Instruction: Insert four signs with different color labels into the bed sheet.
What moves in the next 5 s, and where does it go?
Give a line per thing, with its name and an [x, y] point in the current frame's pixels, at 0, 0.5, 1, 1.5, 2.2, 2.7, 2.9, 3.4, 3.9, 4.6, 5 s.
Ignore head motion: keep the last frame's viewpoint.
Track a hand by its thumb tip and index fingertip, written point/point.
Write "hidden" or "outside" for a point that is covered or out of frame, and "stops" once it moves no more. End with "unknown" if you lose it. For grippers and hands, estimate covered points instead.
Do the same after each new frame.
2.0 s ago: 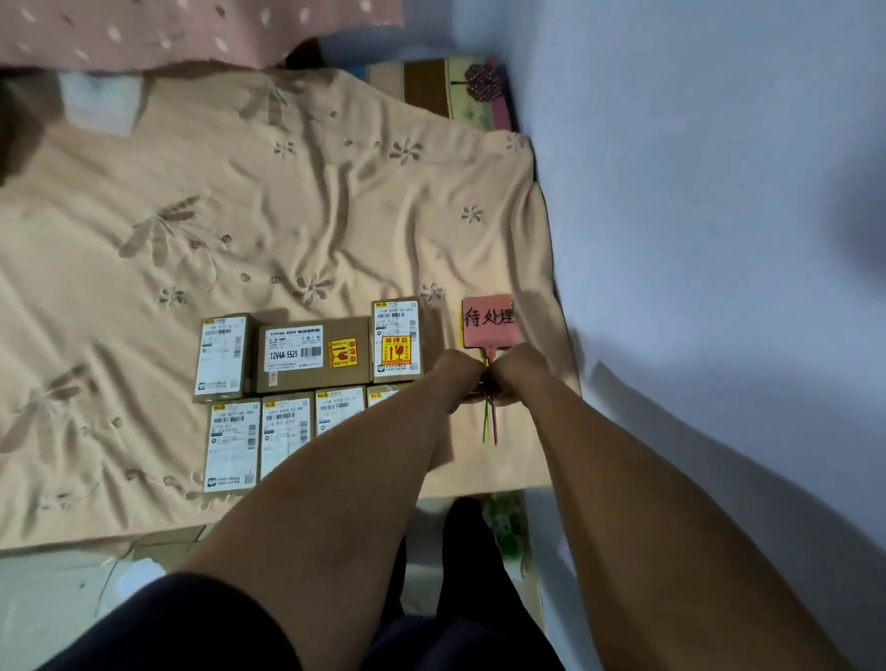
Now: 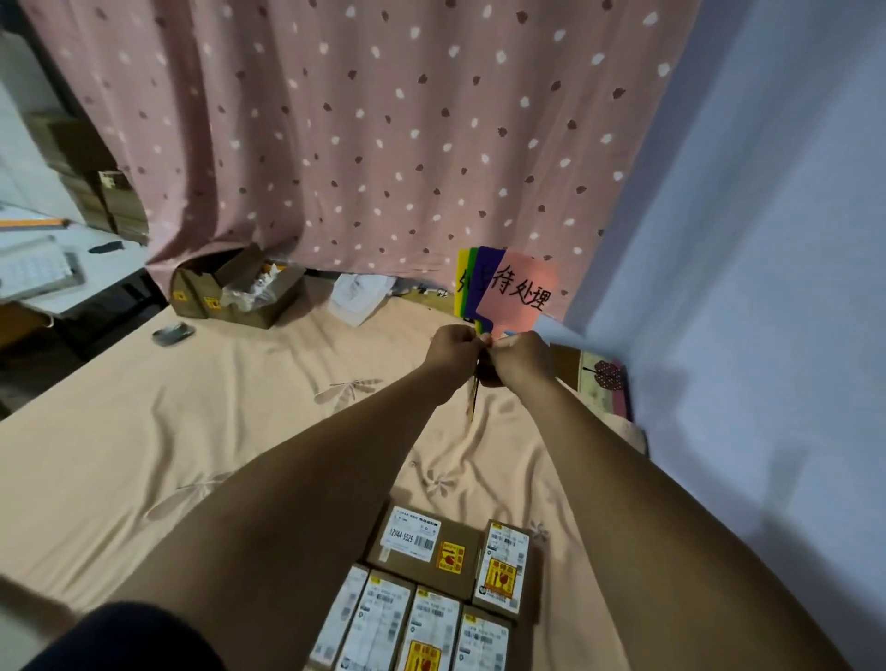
pink label sign: [518, 292] [442, 346] [394, 380] [402, 409] stops
yellow label sign: [462, 284] [359, 282] [363, 378] [355, 394] [347, 399] [352, 398] [352, 398] [356, 350] [395, 217] [452, 300] [462, 384]
green label sign: [471, 282] [354, 276] [367, 372] [360, 390] [353, 393] [358, 394] [357, 394] [359, 344] [389, 209] [471, 299] [477, 383]
blue-purple label sign: [485, 281] [364, 276] [377, 374] [376, 392] [370, 394] [375, 395] [375, 395] [378, 345] [415, 207] [495, 298] [498, 382]
left hand: [483, 339]/[478, 357] [363, 322]/[352, 327] [372, 404]/[372, 405] [367, 425]/[370, 423] [365, 429]/[366, 429] [366, 430]/[363, 430] [367, 427]/[364, 431] [370, 384]/[369, 382] [403, 266]/[402, 266] [437, 342]/[426, 335] [451, 416]/[446, 417]

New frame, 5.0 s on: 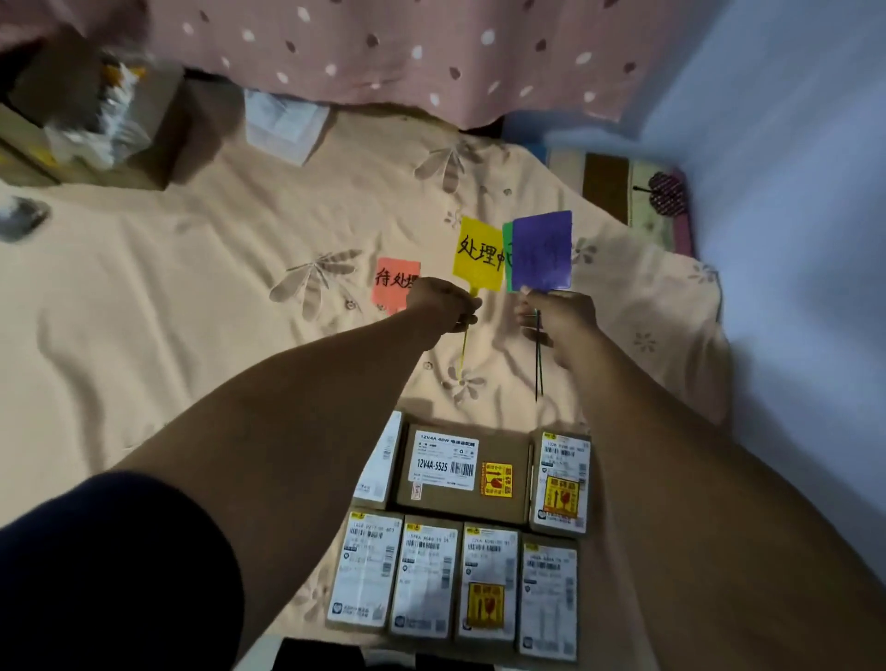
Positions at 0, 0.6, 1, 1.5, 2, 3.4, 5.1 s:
yellow label sign: [480, 253] [480, 293] stops
green label sign: [508, 255] [503, 295] [507, 282] [530, 148] outside [562, 312] [564, 321]
blue-purple label sign: [541, 250] [527, 296] [531, 283] [580, 152] outside [631, 327] [647, 338]
left hand: [475, 311]/[466, 311] [475, 331]/[472, 332] [479, 349]/[475, 346] [538, 238]/[552, 243] [596, 82]/[611, 92] [573, 353]/[555, 360] [634, 311]/[620, 308]
right hand: [520, 294]/[519, 302] [504, 320]/[507, 336] [505, 309]/[509, 326] [539, 200]/[528, 207] [608, 33]/[594, 53] [628, 355]/[620, 357] [687, 350]/[698, 360]

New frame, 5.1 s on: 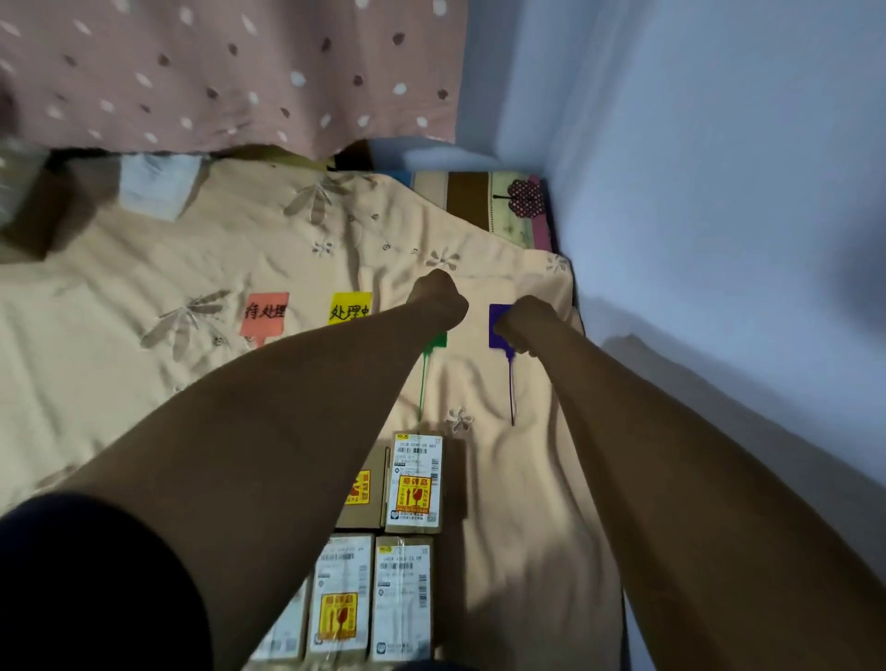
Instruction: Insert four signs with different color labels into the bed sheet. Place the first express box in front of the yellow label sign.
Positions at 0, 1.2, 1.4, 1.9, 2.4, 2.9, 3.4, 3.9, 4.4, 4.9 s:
small cardboard box with white shipping label: [222, 477] [222, 477] [222, 477] [217, 482] [58, 331] outside hidden hidden outside outside
left hand: [447, 303]/[441, 302] [97, 444]/[89, 451] [142, 502]/[136, 505] [188, 502]/[181, 511] outside outside unknown
right hand: [501, 331]/[511, 339] [115, 463]/[181, 456] [179, 485]/[212, 481] [216, 512]/[228, 510] [22, 361]/[60, 344] outside unknown

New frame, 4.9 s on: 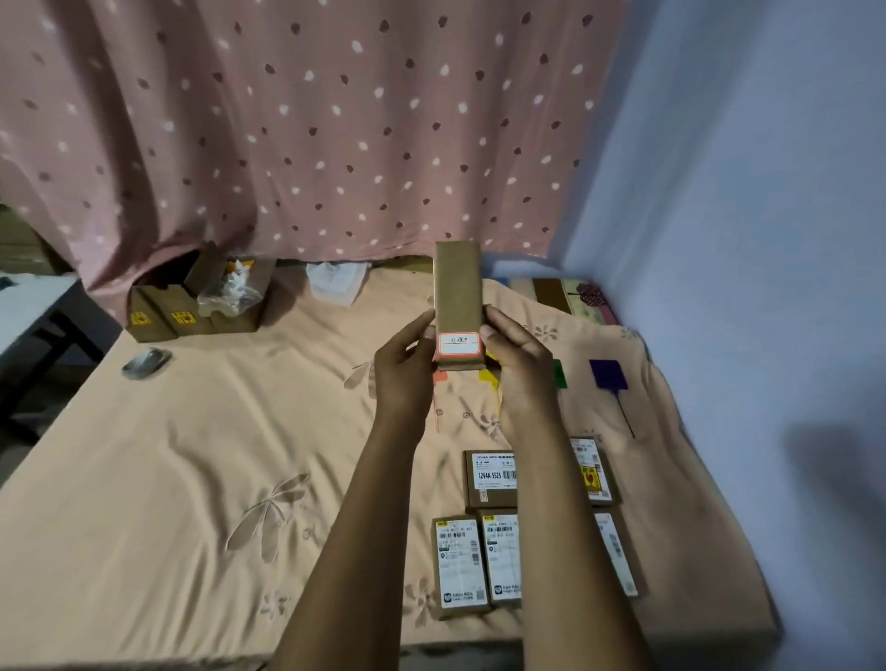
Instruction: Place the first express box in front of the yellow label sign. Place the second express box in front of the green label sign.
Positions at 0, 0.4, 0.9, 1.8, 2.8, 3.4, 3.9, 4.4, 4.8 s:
small cardboard box with white shipping label: [458, 303] [480, 339] [535, 335] [526, 369] stops
small cardboard box with yellow fragile stickers: [590, 470] [590, 470] [590, 470] [590, 470] [590, 470] [593, 449] [597, 430] [587, 290] [555, 237]
left hand: [430, 333]/[437, 315] [457, 353]/[470, 353] [526, 341]/[535, 340] [522, 358]/[510, 360] [558, 413]/[562, 413] unknown
right hand: [481, 333]/[482, 307] [496, 365]/[497, 343] [544, 353]/[543, 341] [557, 358]/[559, 350] [611, 416]/[604, 424] unknown

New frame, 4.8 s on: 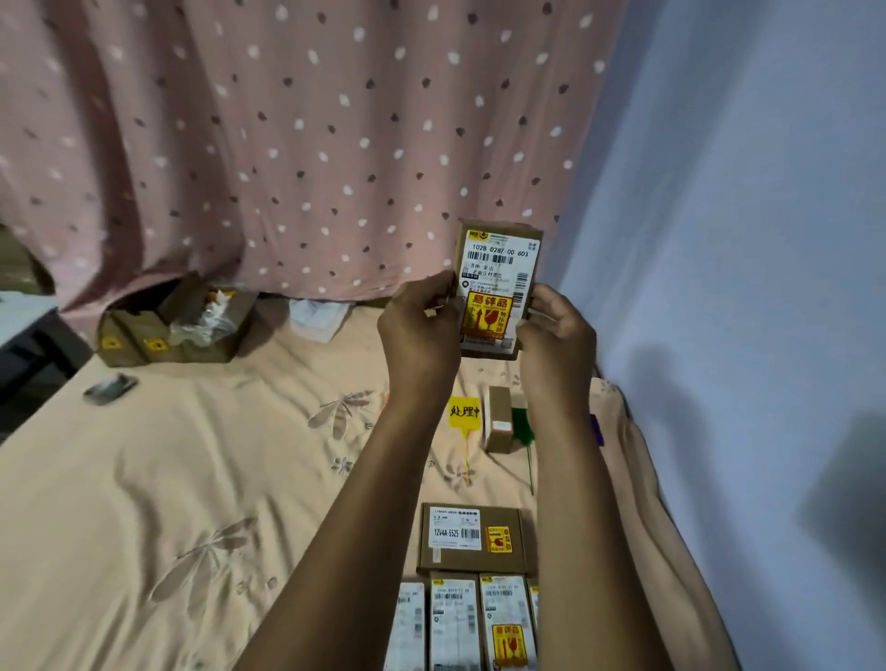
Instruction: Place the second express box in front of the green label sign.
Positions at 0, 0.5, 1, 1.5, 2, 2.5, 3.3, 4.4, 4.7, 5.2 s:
small cardboard box with yellow fragile stickers: [494, 289] [463, 250] [444, 237] [465, 214] [471, 218] [474, 235] [473, 271] [458, 313] [514, 379] [553, 349]
left hand: [452, 301]/[453, 272] [418, 261]/[424, 225] [405, 239]/[412, 220] [392, 225]/[403, 219] [443, 220]/[433, 191] [454, 236]/[437, 206] [445, 274]/[445, 244] [435, 325]/[437, 294] [493, 392]/[499, 360] [552, 352]/[535, 330]
right hand: [527, 321]/[528, 279] [484, 294]/[501, 235] [445, 288]/[485, 230] [498, 263]/[497, 230] [488, 264]/[469, 253] [486, 245]/[482, 235] [494, 288]/[494, 270] [489, 310]/[490, 303] [550, 384]/[542, 374] [590, 344]/[573, 344]

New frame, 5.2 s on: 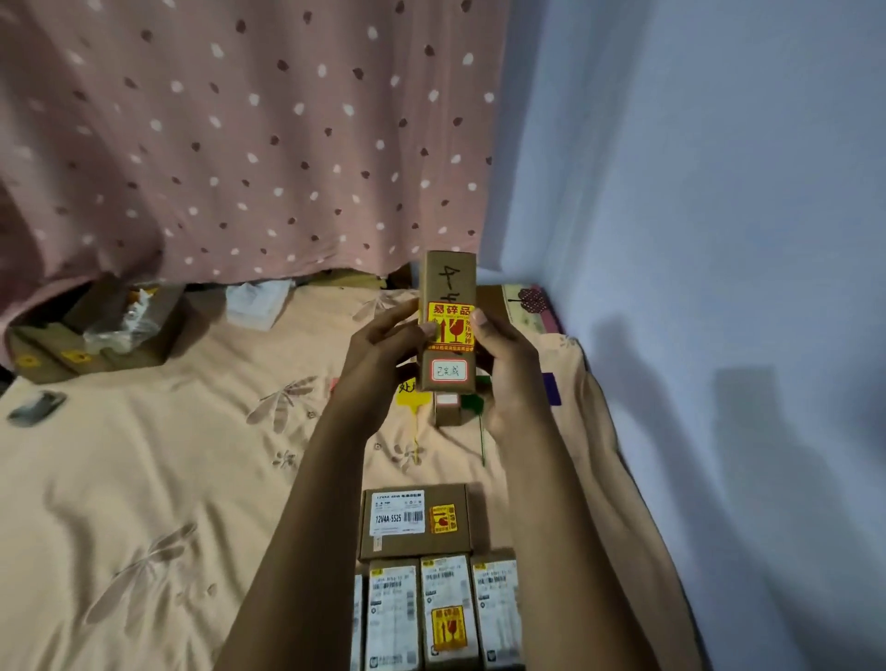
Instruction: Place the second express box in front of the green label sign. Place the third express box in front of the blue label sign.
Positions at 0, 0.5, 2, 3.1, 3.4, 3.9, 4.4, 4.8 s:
small cardboard box with yellow fragile stickers: [448, 321] [467, 375] [434, 418] [500, 405] [512, 382] stops
left hand: [429, 330]/[422, 303] [456, 377]/[451, 374] [421, 415]/[430, 414] [491, 408]/[493, 406] [502, 386]/[499, 387] [507, 388]/[493, 388] [500, 350]/[488, 358] [412, 381]/[403, 380]
right hand: [475, 315]/[463, 314] [483, 367]/[473, 375] [446, 410]/[438, 419] [508, 398]/[502, 401] [522, 380]/[515, 378] [526, 380]/[514, 384] [520, 342]/[515, 345] [431, 364]/[425, 365]

